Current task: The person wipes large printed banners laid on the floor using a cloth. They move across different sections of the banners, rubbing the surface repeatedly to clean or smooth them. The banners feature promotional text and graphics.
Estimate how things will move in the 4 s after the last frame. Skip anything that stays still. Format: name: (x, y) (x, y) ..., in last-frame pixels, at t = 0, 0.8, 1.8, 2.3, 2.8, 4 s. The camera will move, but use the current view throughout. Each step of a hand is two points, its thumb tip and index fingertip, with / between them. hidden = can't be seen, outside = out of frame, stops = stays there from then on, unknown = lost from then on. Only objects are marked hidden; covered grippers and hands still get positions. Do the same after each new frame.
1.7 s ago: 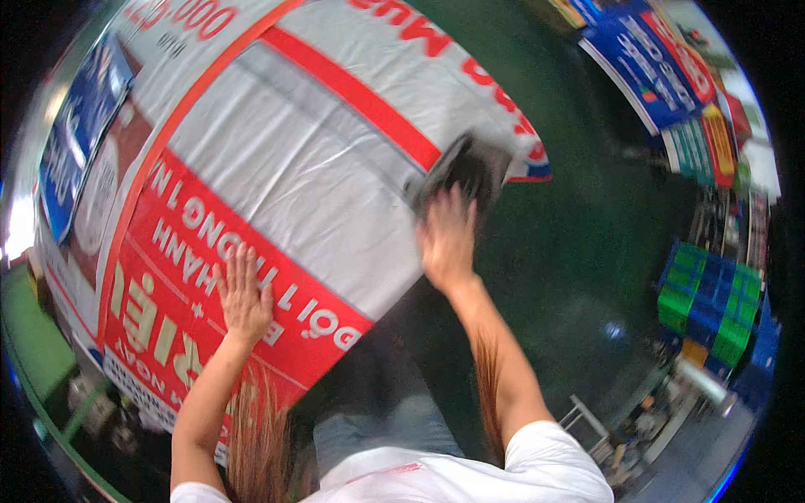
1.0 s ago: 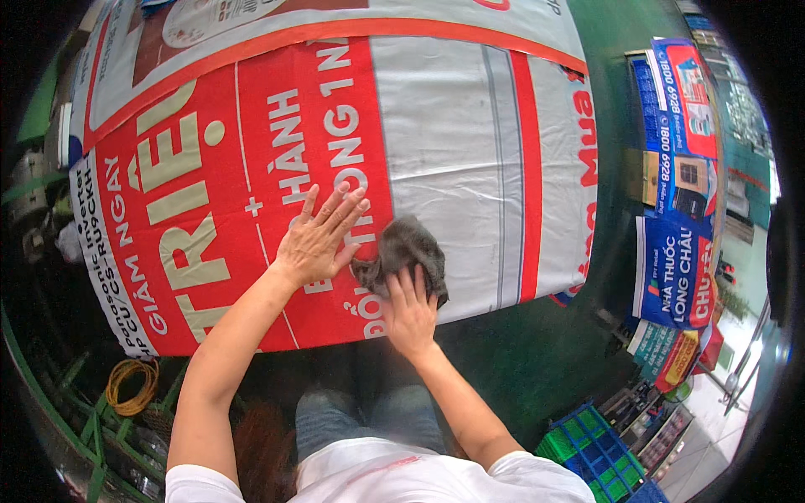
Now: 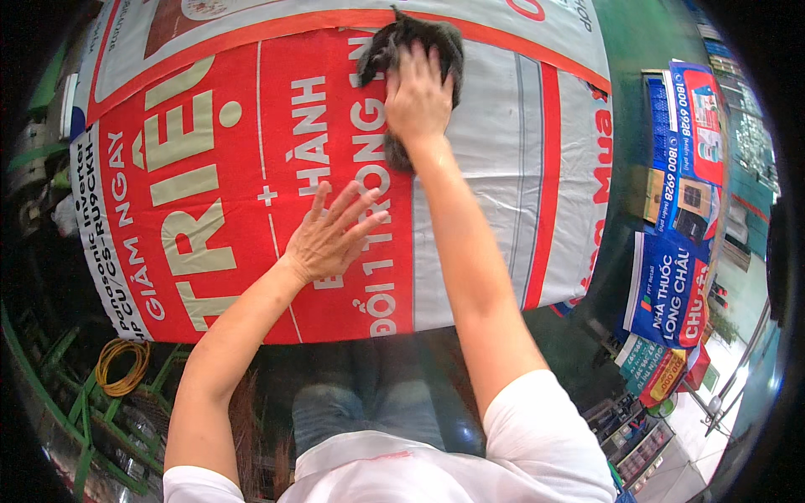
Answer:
dark gray cloth: (413, 60) (353, 260) (637, 283) (702, 177) outside outside
left hand: (360, 237)/(385, 211) (329, 218)/(364, 187) (541, 276)/(545, 247) (643, 166)/(635, 141) (564, 76)/(552, 54) (564, 95)/(544, 72)
right hand: (391, 85)/(399, 58) (351, 310)/(354, 284) (649, 276)/(642, 266) (712, 173)/(701, 160) outside outside

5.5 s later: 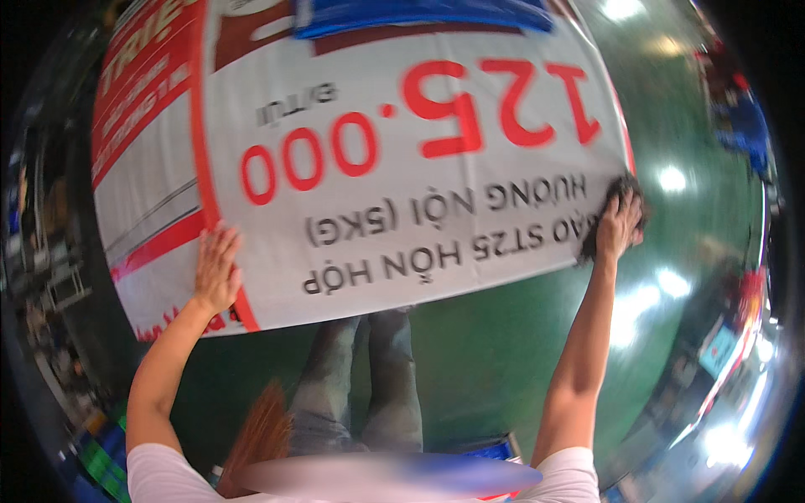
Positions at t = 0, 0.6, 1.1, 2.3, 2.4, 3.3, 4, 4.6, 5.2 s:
dark gray cloth: (619, 214) (249, 9) (237, 45) (297, 292) (285, 290) (240, 257) (428, 203) (643, 187) (686, 211)
folded blue banner: (421, 13) (421, 13) (421, 13) (421, 13) (421, 13) (421, 13) (421, 13) (421, 13) outside
left hand: (237, 268)/(238, 236) (271, 284)/(272, 251) (274, 285)/(275, 250) (238, 163)/(240, 138) (238, 165)/(240, 139) (214, 163)/(211, 130) (241, 200)/(215, 146) (351, 162)/(322, 135) (474, 26)/(453, 45)
right hand: (603, 197)/(616, 187) (233, 24)/(227, 9) (230, 53)/(220, 41) (320, 324)/(300, 324) (304, 328)/(285, 326) (265, 289)/(244, 269) (415, 250)/(410, 209) (656, 178)/(653, 166) (697, 203)/(694, 205)

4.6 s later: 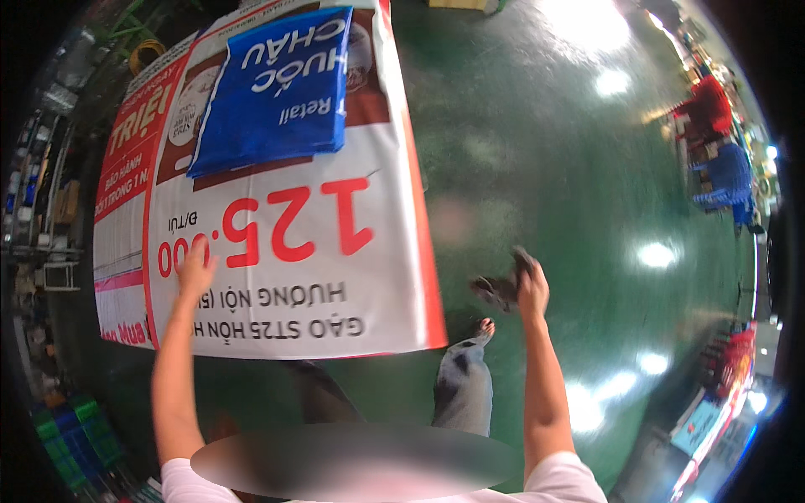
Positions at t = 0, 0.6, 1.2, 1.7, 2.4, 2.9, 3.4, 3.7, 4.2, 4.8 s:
dark gray cloth: (506, 283) (604, 299) (435, 90) (419, 90) (215, 90) (198, 66) (167, 131) (211, 32) (167, 123) (254, 127)
folded blue banner: (277, 91) (279, 91) (230, 58) (103, 133) (136, 242) stops
left hand: (219, 260)/(207, 239) (313, 149)/(309, 165) (201, 68)/(201, 72) (55, 171)/(58, 169) (201, 234)/(177, 232) (224, 216)/(211, 221) (232, 228)/(220, 240) (232, 228)/(219, 241) (228, 231)/(213, 245) (221, 223)/(208, 234)
right hand: (525, 272)/(525, 258) (619, 287)/(618, 290) (444, 82)/(444, 87) (412, 67)/(419, 72) (241, 49)/(219, 50) (200, 79)/(195, 76) (186, 132)/(174, 135) (198, 51)/(201, 43) (185, 126)/(175, 130) (265, 120)/(249, 130)

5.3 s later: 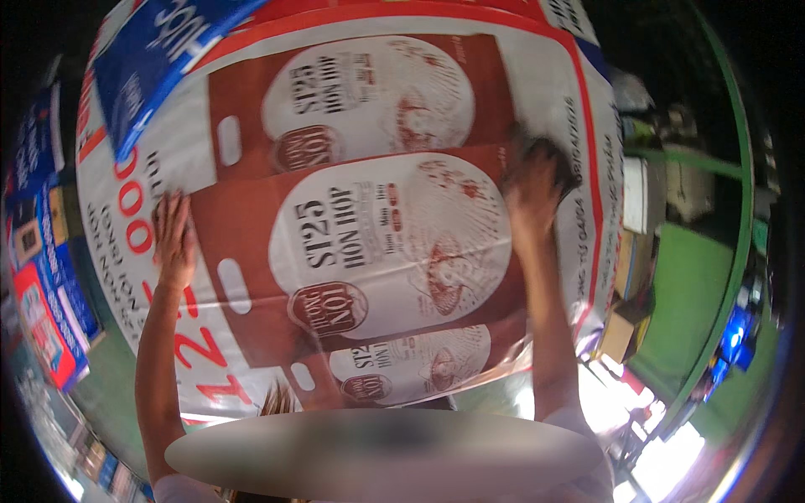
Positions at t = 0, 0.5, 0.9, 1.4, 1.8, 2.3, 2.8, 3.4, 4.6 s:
dark gray cloth: (541, 167) (277, 72) (357, 249) (275, 373) (484, 337) (323, 389) (330, 384) (517, 340) (590, 115)
left hand: (190, 227)/(184, 195) (193, 222)/(190, 191) (187, 211)/(183, 179) (182, 201)/(179, 166) (177, 197)/(178, 162) (332, 329)/(349, 303) (331, 326)/(350, 303) (320, 319)/(335, 292) (499, 162)/(503, 129)
right hand: (502, 190)/(521, 161) (236, 88)/(236, 61) (371, 288)/(367, 260) (289, 381)/(276, 361) (444, 327)/(469, 308) (321, 404)/(322, 389) (308, 397)/(319, 390) (515, 342)/(545, 344) (586, 151)/(586, 128)

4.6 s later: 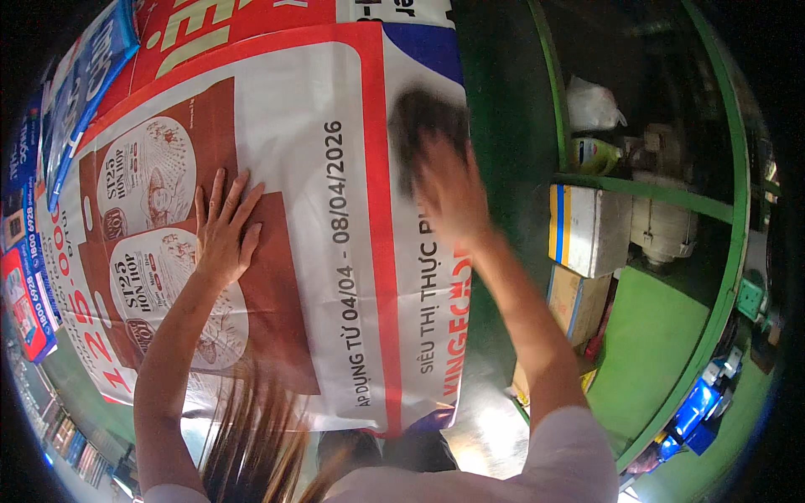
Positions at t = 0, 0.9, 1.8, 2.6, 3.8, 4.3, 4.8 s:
dark gray cloth: (428, 136) (344, 196) (379, 129) (338, 393) (430, 392) (378, 394) (323, 389)
left hand: (258, 221)/(261, 183) (261, 223)/(262, 184) (249, 209)/(251, 173) (315, 392)/(297, 365) (311, 390)/(302, 365) (311, 382)/(303, 366) (303, 381)/(306, 366)
right hand: (415, 191)/(416, 158) (370, 206)/(343, 188) (360, 168)/(366, 138) (332, 403)/(332, 388) (430, 400)/(429, 391) (391, 407)/(376, 403) (330, 415)/(318, 407)

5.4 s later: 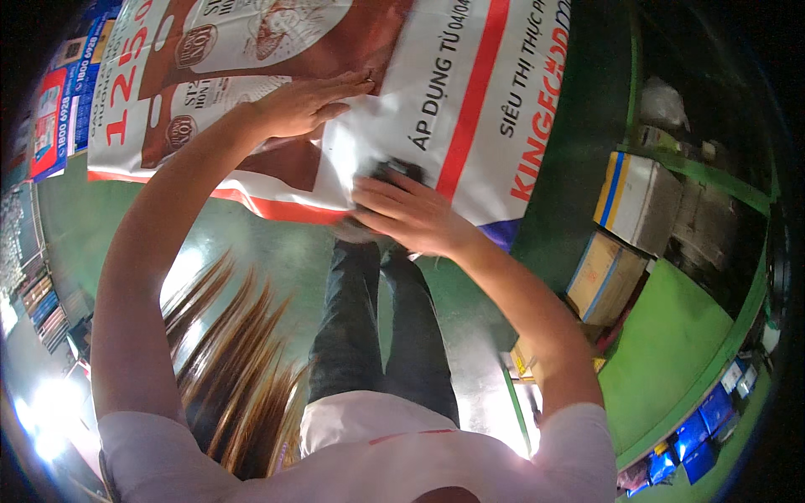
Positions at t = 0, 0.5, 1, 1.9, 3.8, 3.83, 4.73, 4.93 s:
dark gray cloth: (384, 195) (452, 213) (553, 177) outside (602, 111) (605, 139) (369, 177) (285, 171)
left hand: (340, 111)/(369, 87) (329, 142)/(364, 83) (420, 137)/(441, 117) (412, 179)/(444, 154) (435, 168)/(454, 134) (434, 181)/(450, 142) (306, 331)/(308, 320) (274, 322)/(275, 310)
right hand: (384, 215)/(362, 198) (455, 234)/(437, 215) (520, 207)/(529, 182) (529, 13)/outside (606, 74)/(599, 76) (620, 90)/(609, 93) (391, 189)/(368, 185) (302, 169)/(275, 174)

